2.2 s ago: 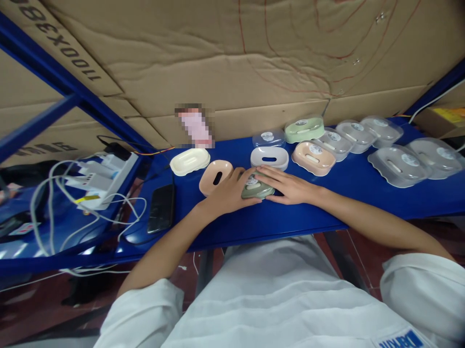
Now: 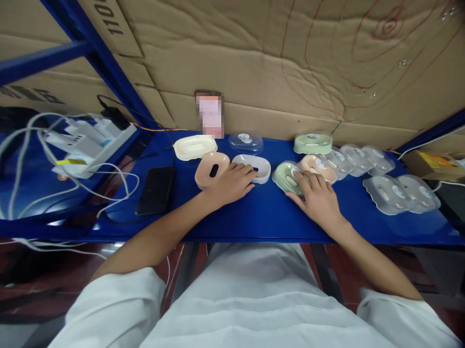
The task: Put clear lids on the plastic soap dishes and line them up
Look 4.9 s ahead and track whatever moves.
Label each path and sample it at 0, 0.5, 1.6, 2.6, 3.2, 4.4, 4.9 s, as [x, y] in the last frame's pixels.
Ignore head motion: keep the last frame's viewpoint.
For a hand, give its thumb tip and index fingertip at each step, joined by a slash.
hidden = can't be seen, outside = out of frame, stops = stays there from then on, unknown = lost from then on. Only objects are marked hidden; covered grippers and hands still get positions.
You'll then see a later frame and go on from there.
green soap dish with clear lid: [290, 179] [294, 155] stops
white slotted soap dish: [252, 168] [259, 179] [281, 171] [264, 186] [262, 184] [266, 183] [265, 188]
cream soap dish tray: [195, 146] [195, 146] [245, 152] [264, 198] [259, 196] hidden hidden
clear lid with sticker: [246, 141] [246, 141] [246, 141] [246, 141] [246, 141] [267, 178] [265, 183]
left hand: [253, 185]/[257, 177] [236, 167]/[225, 162] [241, 169]/[242, 165] [260, 204]/[258, 191] [253, 170]/[258, 167] [265, 194]/[268, 169] [260, 198]/[268, 171]
right hand: [289, 192]/[294, 172] [267, 196]/[259, 186] [284, 175]/[281, 177] [269, 204]/[263, 195] [270, 196]/[260, 190] [271, 195]/[269, 170] [270, 203]/[262, 183]

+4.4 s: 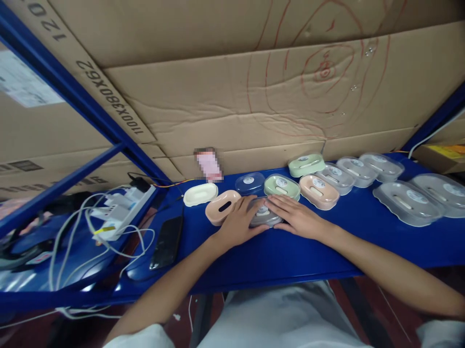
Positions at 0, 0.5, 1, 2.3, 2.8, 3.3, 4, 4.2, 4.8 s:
white slotted soap dish: [264, 216] [263, 222] [281, 188] [272, 172] stops
peach slotted soap dish: [223, 207] [223, 207] [223, 207] [245, 212] [239, 211] [248, 225] [254, 200] [250, 198] [249, 206]
cream soap dish tray: [201, 194] [201, 194] [201, 194] [201, 194] [201, 193] [236, 201] [246, 213] [248, 210] [249, 218]
clear lid with sticker: [264, 211] [262, 217] [281, 183] [272, 167] stops
clear lid with sticker: [249, 183] [249, 183] [253, 180] [270, 194] [272, 198] [292, 198] stops
left hand: [267, 227]/[264, 201] [262, 233]/[264, 204] [254, 192]/[254, 176] [249, 227]/[257, 214] [204, 202]/[213, 196] [230, 215]/[240, 212] [248, 220]/[244, 191] [245, 215]/[245, 196] [245, 221]/[243, 201]
right hand: [274, 227]/[264, 203] [274, 236]/[260, 217] [285, 201]/[286, 177] [277, 205]/[270, 193] [274, 213]/[264, 199] [265, 233]/[257, 220] [268, 210]/[261, 203] [269, 211]/[258, 200] [269, 215]/[259, 201]

